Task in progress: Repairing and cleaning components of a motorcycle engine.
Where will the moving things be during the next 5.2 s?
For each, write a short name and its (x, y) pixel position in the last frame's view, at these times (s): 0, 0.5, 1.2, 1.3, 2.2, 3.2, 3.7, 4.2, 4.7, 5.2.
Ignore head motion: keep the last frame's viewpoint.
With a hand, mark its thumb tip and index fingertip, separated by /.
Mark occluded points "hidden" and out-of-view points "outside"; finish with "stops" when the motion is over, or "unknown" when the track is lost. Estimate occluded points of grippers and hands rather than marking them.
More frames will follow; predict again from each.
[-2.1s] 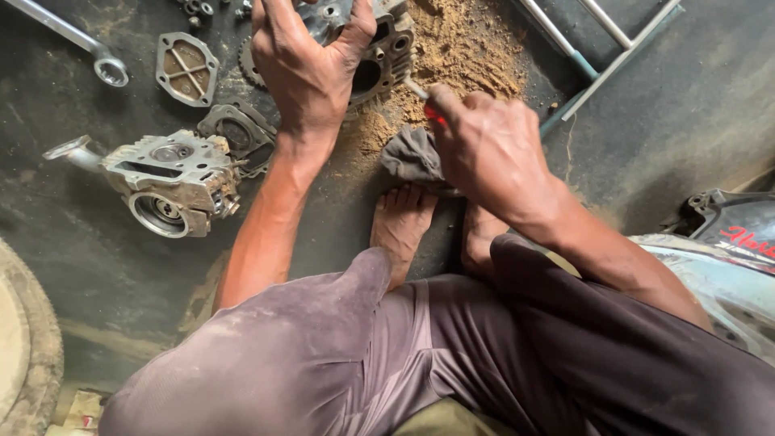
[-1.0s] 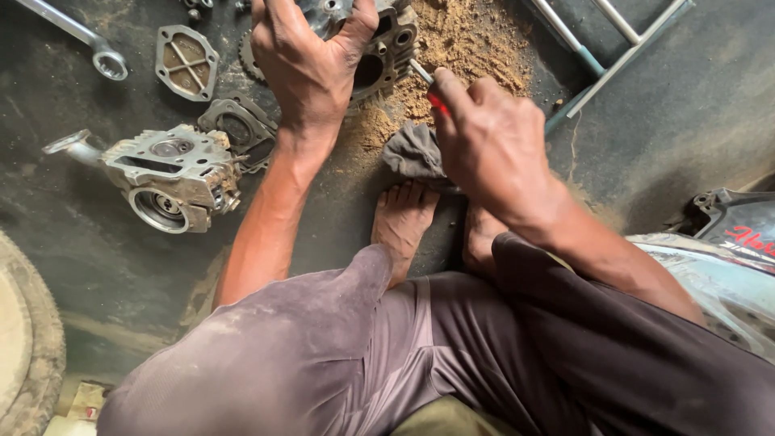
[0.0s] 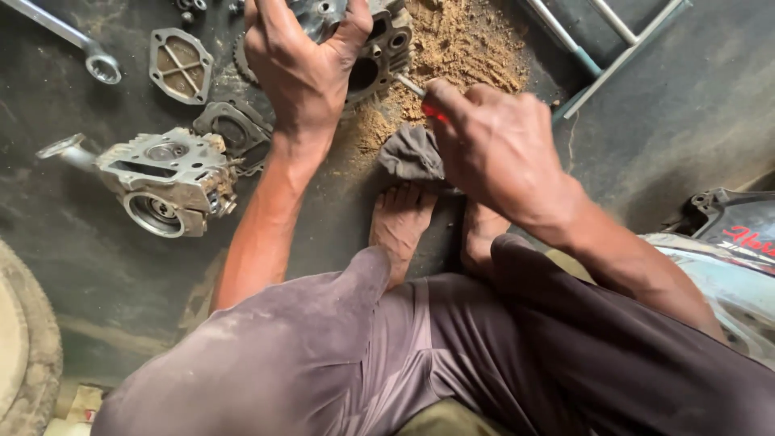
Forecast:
finned engine cylinder block: (358, 46) (356, 51) (343, 57) (345, 53) (352, 45) (356, 47) (352, 52) (352, 55) (350, 48) (353, 43)
red-handled screwdriver: (431, 107) (426, 98) (433, 96) (424, 94) (427, 91) (441, 97) (421, 89) (466, 94) (428, 84) (475, 45)
left hand: outside (367, 12)/outside (349, 6)/outside (355, 3)/outside outside outside (365, 3)/outside (360, 6)/outside outside outside
right hand: (444, 113)/(438, 98) (430, 99)/(428, 86) (423, 103)/(427, 86) (429, 105)/(431, 80) (429, 87)/(437, 74) (431, 100)/(435, 79) (420, 89)/(434, 92) (456, 91)/(465, 88) (421, 96)/(435, 84) (489, 57)/(502, 71)

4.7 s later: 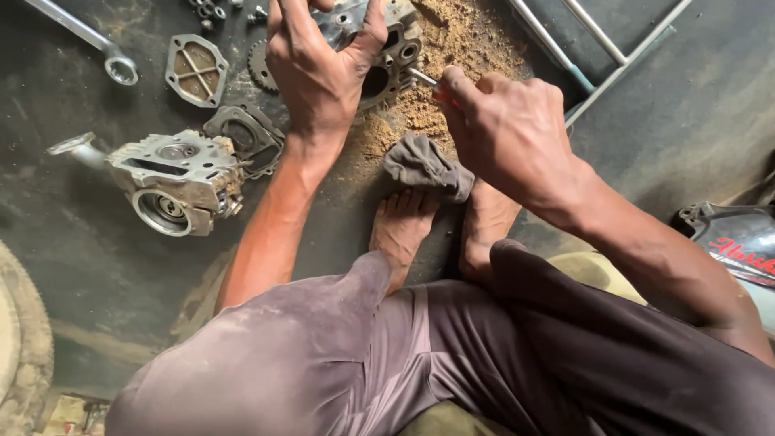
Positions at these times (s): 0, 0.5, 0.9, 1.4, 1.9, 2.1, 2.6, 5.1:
red-handled screwdriver: (441, 88) (484, 55) (471, 87) (471, 75) (508, 61) (482, 84) (494, 50) (511, 88)
dark grey rag: (426, 167) (426, 167) (426, 167) (426, 167) (426, 167) (426, 167) (426, 167) (364, 196)
left hand: (385, 2)/outside outside outside (390, 7)/outside (386, 11)/(329, 2) (382, 8)/(329, 11) (385, 17)/outside unknown
right hand: (434, 99)/(447, 90) (497, 67)/(508, 81) (461, 90)/(458, 74) (473, 74)/(472, 76) (508, 64)/(498, 60) (471, 92)/(461, 73) (480, 75)/(468, 55) (398, 168)/(394, 143)

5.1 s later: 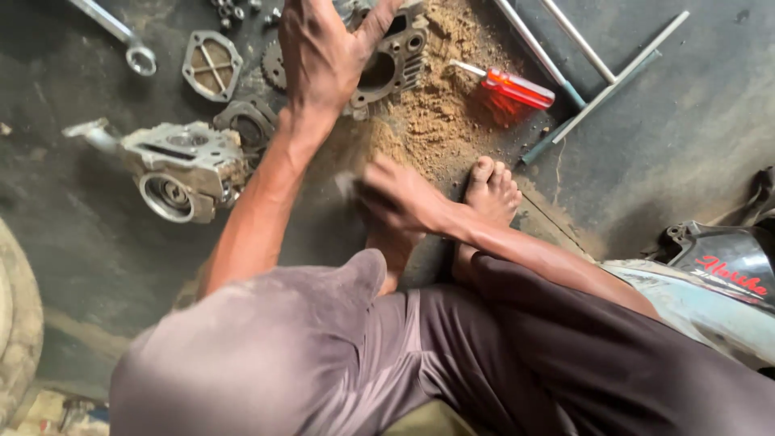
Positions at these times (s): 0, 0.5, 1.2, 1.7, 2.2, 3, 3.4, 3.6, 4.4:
finned engine cylinder block: hidden hidden (381, 52) (377, 53) (381, 30) (379, 50) (383, 52) (386, 53) (383, 20)
dark grey rag: (360, 190) (358, 180) (429, 108) (424, 107) (400, 65) (459, 113) (377, 130) (380, 131) (384, 81)
right hand: (393, 162)/(390, 137) (378, 180)/(357, 158) (423, 126)/(410, 102) (410, 129)/(394, 96) (402, 132)/(363, 77) (450, 163)/(447, 94) (407, 144)/(400, 77) (399, 140)/(404, 82) (396, 117)/(402, 90)

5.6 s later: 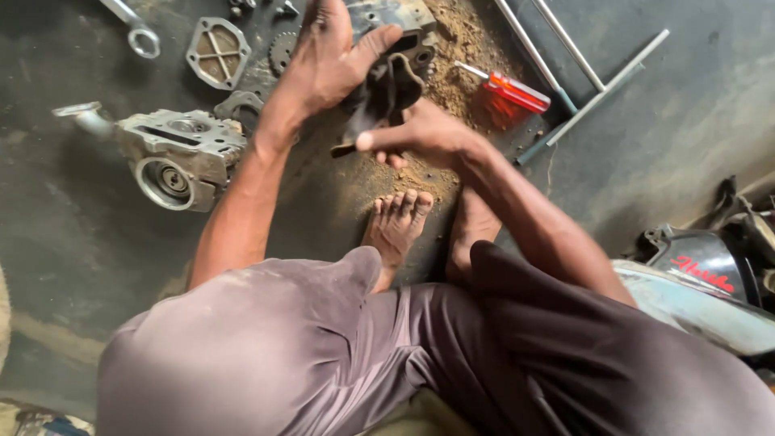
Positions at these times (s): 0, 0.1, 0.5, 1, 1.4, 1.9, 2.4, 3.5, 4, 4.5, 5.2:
finned engine cylinder block: (394, 34) (389, 36) (394, 42) (393, 62) (394, 63) (392, 52) (392, 37) (372, 69) (375, 63) (369, 63) (379, 100)
dark grey rag: (383, 97) (380, 96) (380, 98) (469, 91) (381, 195) (364, 109) (377, 85) (410, 66) (407, 147) (430, 81) (527, 68)
left hand: (392, 35)/outside (390, 39)/outside (394, 41)/outside (400, 31)/(377, 0) (401, 32)/outside (395, 29)/outside (354, 47)/(349, 46) (381, 16)/(366, 19) (376, 26)/(351, 7) (366, 65)/(319, 11) (348, 114)/(364, 48)
right hand: (365, 143)/(362, 119) (373, 151)/(370, 122) (397, 114)/(391, 117) (453, 96)/(460, 64) (433, 211)/(394, 164) (399, 164)/(367, 130) (422, 118)/(416, 81) (465, 79)/(429, 26) (451, 144)/(427, 138) (434, 93)/(431, 75) (515, 67)/(511, 47)

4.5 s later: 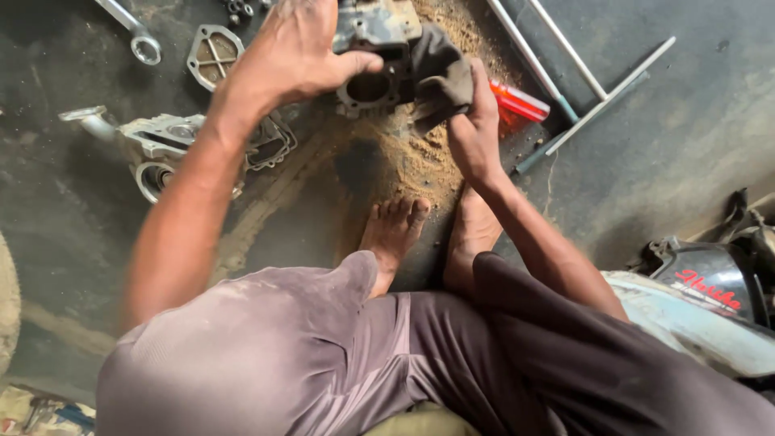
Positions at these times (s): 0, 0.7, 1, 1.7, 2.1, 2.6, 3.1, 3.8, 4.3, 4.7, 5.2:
finned engine cylinder block: (377, 58) (386, 97) (370, 83) (370, 97) (383, 103) (375, 102) (374, 103) (358, 119) stops
red-handled screwdriver: (516, 101) (516, 101) (516, 101) (516, 101) (516, 101) (516, 101) (516, 101) (495, 87) (440, 145) (445, 140) (472, 142)
dark grey rag: (438, 78) (545, 59) (397, 77) (406, 98) (511, 82) (418, 124) (431, 128) (426, 169) stops
left hand: (373, 60)/(325, 4) (355, 111)/(370, 43) (352, 111)/(370, 35) (344, 114)/(378, 44) (342, 116)/(378, 51) (344, 128)/(377, 60) (346, 127)/(378, 67) (321, 153)/(344, 115) (317, 158)/(342, 118) stops
right hand: (443, 89)/(439, 70) (528, 61)/(524, 40) (421, 110)/(397, 88) (428, 121)/(406, 76) (527, 90)/(518, 56) (451, 128)/(426, 92) (455, 141)/(423, 102) (482, 106)/(494, 79) (446, 177)/(428, 148) (440, 166)/(412, 135) (473, 166)/(438, 135)

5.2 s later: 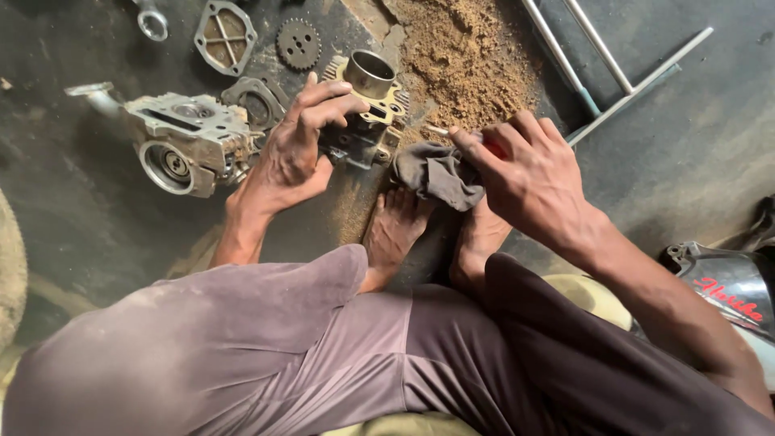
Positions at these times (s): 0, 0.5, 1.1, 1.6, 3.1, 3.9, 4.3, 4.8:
red-handled screwdriver: (484, 143) (450, 137) (475, 160) (448, 144) (452, 165) (420, 158) (421, 164) (446, 151)
left hand: (320, 144)/(341, 107) (323, 147)/(340, 109) (319, 141)/(334, 113) (321, 141)/(335, 115) (320, 148)/(343, 111) (330, 138)/(335, 113) (344, 135)/(339, 104) (348, 142)/(340, 103)
right hand: (489, 165)/(451, 130) (454, 151)/(422, 121) (482, 176)/(440, 150) (451, 160)/(417, 121) (462, 185)/(437, 151) (430, 165)/(420, 126) (433, 170)/(419, 133) (457, 157)/(448, 120)

